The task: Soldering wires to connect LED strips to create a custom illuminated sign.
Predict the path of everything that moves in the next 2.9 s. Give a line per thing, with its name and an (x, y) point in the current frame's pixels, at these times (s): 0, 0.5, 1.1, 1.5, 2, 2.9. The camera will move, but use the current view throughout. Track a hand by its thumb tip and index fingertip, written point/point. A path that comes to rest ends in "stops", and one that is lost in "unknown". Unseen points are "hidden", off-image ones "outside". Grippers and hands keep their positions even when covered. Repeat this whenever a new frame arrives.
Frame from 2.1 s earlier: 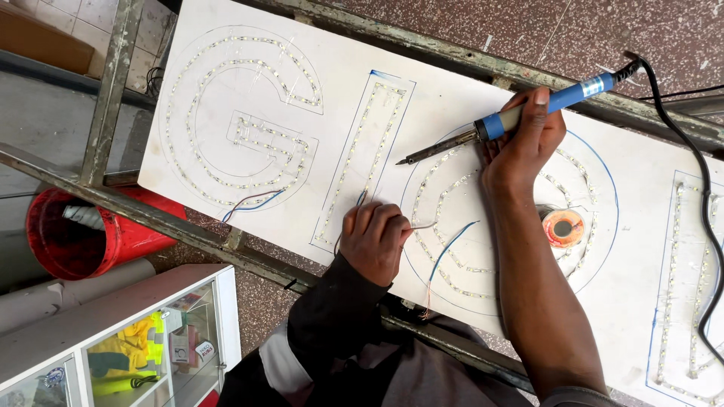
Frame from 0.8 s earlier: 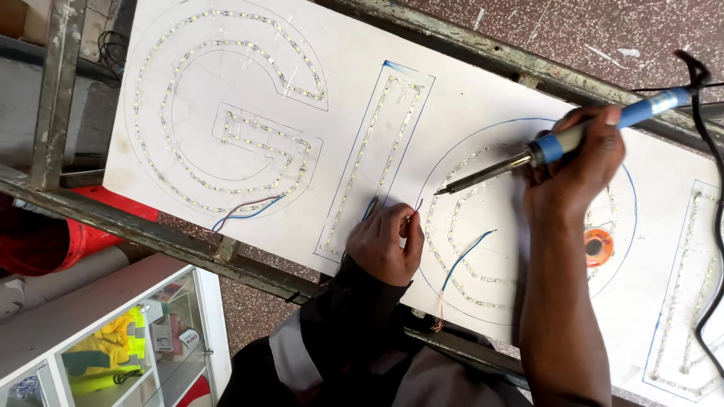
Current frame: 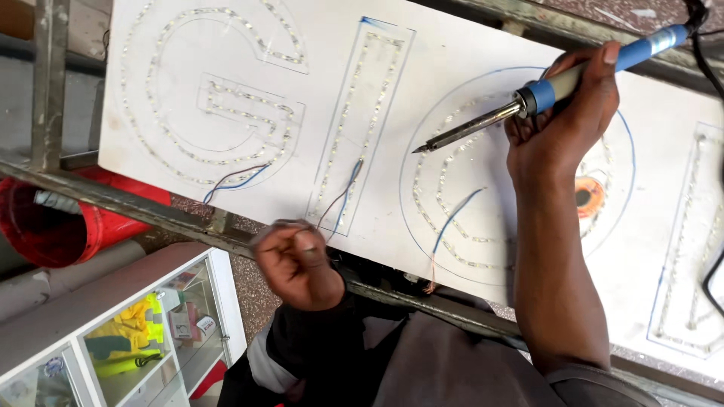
blue and grey soldering iron: (549, 92) outside outside outside outside (720, 213)
short blue and brown wire pair: (451, 217) (458, 211) (459, 211) (458, 210) (469, 211) (438, 210)
left hand: (303, 236)/(297, 231) (452, 238)/(450, 220) (458, 220)/(457, 212) (458, 219)/(459, 210) (464, 223)/(469, 213) (434, 219)/(433, 229)
right hand: (619, 49)/(555, 84) outside outside outside outside outside

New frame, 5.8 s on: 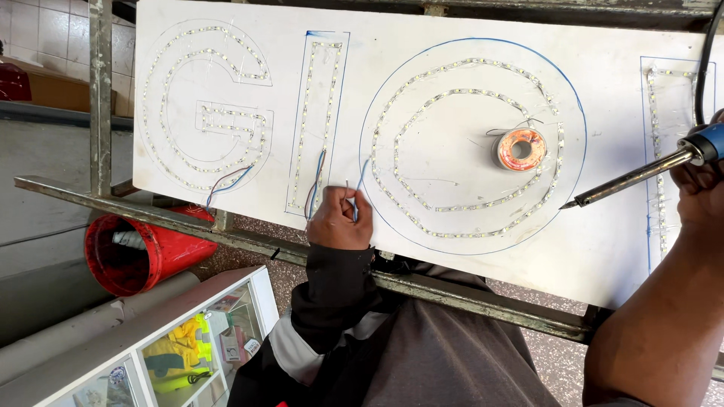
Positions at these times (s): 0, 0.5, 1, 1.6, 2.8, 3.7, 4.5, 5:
blue and grey soldering iron: (701, 147) (693, 136) (715, 140) (719, 142) outside outside (702, 136) (711, 139)
orange spool of solder wire: (521, 149) (521, 149) (521, 149) (521, 149) (523, 143) (430, 234) (397, 224) (410, 226)
short blue and brown wire pair: (359, 188) (352, 175) (354, 141) (375, 183) (366, 169) stops
left hand: (359, 195)/(351, 199) (375, 191)/(381, 174) (394, 161)/(407, 142) (330, 159)/(339, 143) (504, 120)/(512, 119) (414, 226)/(412, 230) (387, 194)/(390, 194) (400, 184)/(399, 181)
right hand: (708, 139)/(716, 131) outside/(705, 122) outside outside outside outside outside outside

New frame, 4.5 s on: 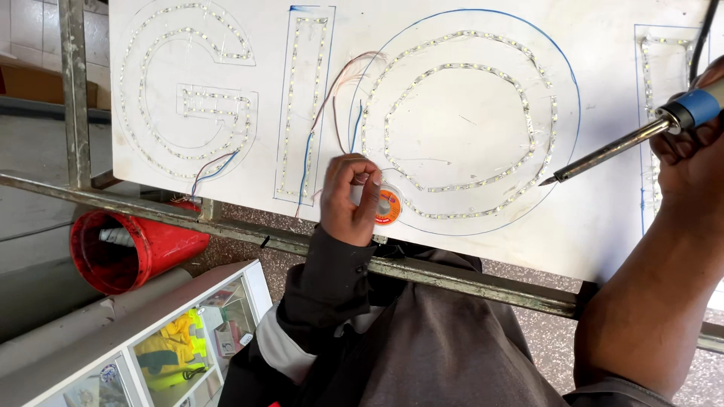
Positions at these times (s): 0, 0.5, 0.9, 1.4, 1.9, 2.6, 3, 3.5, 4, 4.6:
blue and grey soldering iron: (690, 111) (701, 108) (696, 100) outside outside outside outside outside outside outside
orange spool of solder wire: (385, 206) (399, 208) (418, 249) (512, 251) (532, 245) (530, 238) (529, 240) (535, 237) stops
left hand: (373, 175)/(376, 175) (386, 165)/(385, 162) (405, 196)/(423, 189) (499, 205)/(508, 210) (514, 194)/(524, 206) (484, 186)/(491, 190) (477, 179)/(494, 197) (506, 174)/(520, 199) (534, 175)/(495, 184) (537, 160)/(505, 159)
right hand: (713, 100)/(713, 140) outside/(720, 90) outside/(716, 86) outside outside outside outside outside outside outside

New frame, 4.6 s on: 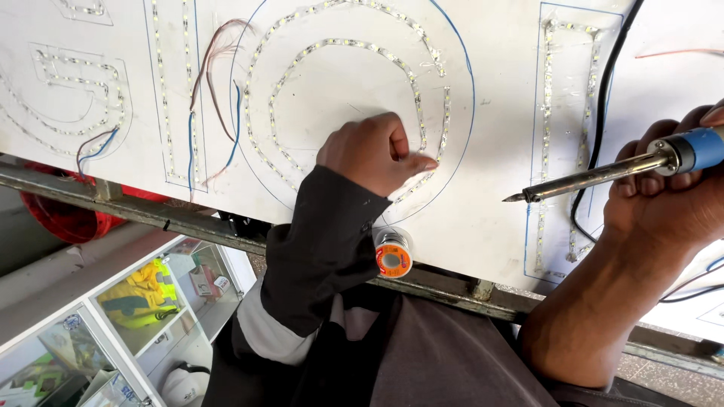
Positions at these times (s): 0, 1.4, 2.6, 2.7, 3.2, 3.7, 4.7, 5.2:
blue and grey soldering iron: (696, 149) (679, 159) (646, 156) (639, 154) (603, 143) (577, 141) (576, 140) (563, 143)
left hand: (432, 162)/(397, 161) (408, 182)/(426, 180) (416, 191)/(426, 199) (414, 187)/(428, 196) (392, 182)/(422, 184) (408, 180)/(420, 188) (383, 176)/(413, 181) (394, 168)/(404, 183)
right hand: (714, 128)/(700, 142) (700, 140)/(690, 137) (681, 135)/(663, 136) (677, 131)/(656, 137) (696, 98)/(633, 129) (673, 95)/(613, 126) (667, 96)/(611, 125) (663, 104)/(604, 121)

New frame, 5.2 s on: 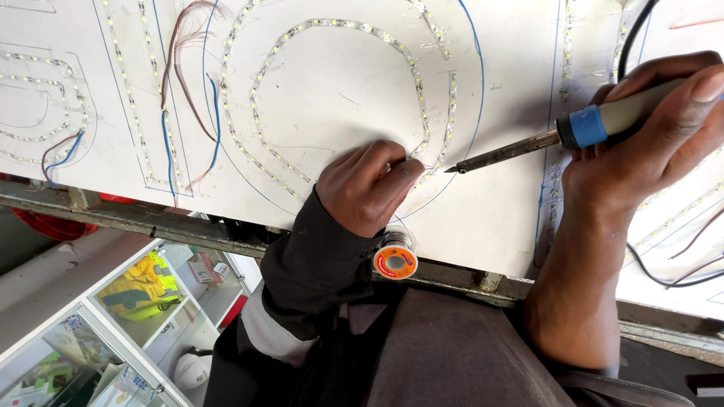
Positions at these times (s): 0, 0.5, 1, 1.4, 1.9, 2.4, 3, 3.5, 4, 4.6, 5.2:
blue and grey soldering iron: (585, 127) (586, 210) (552, 202) (547, 206) (536, 201) stops
left hand: (391, 159)/(403, 177) (396, 161)/(398, 174) (402, 163)/(397, 175) (411, 163)/(407, 176) (417, 162)/(414, 173) (414, 160)/(410, 176) stops
right hand: (718, 80)/(633, 97) (705, 267)/(640, 197) (655, 252)/(609, 192) (658, 264)/(607, 197) (621, 240)/(601, 205) (629, 238)/(594, 200) (637, 238)/(591, 197) (632, 248)/(590, 192) (626, 234)/(593, 195) (619, 239)/(597, 197) (627, 249)/(587, 194)

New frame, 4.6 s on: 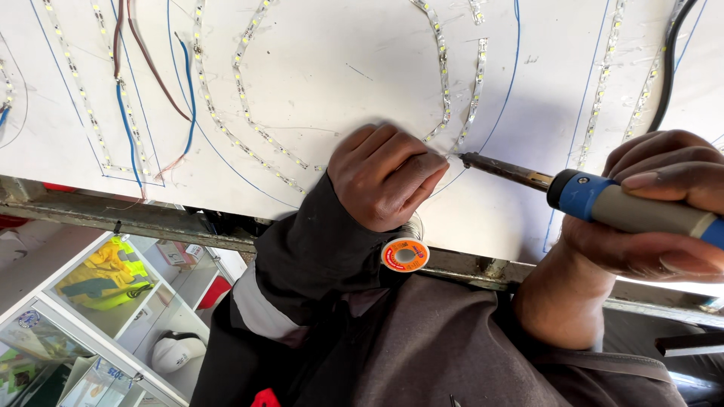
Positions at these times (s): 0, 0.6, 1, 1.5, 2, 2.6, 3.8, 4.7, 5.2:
blue and grey soldering iron: (578, 193) (576, 194) (578, 195) (579, 196) (582, 196) (581, 196) (625, 199) (647, 188) (646, 175)
left hand: (434, 145)/(434, 165) (434, 145)/(435, 167) (436, 147)/(436, 166) (440, 147)/(435, 165) (440, 144)/(438, 163) (442, 141)/(438, 161) (390, 191)/(399, 165) (397, 175)/(398, 174) (396, 174)/(399, 172)
right hand: (684, 244)/(643, 191) (699, 258)/(631, 188) (693, 256)/(631, 189) (692, 265)/(636, 187) (696, 256)/(632, 186) (697, 260)/(630, 186) (689, 199)/(641, 215) (691, 188)/(654, 202) (706, 192)/(667, 189)

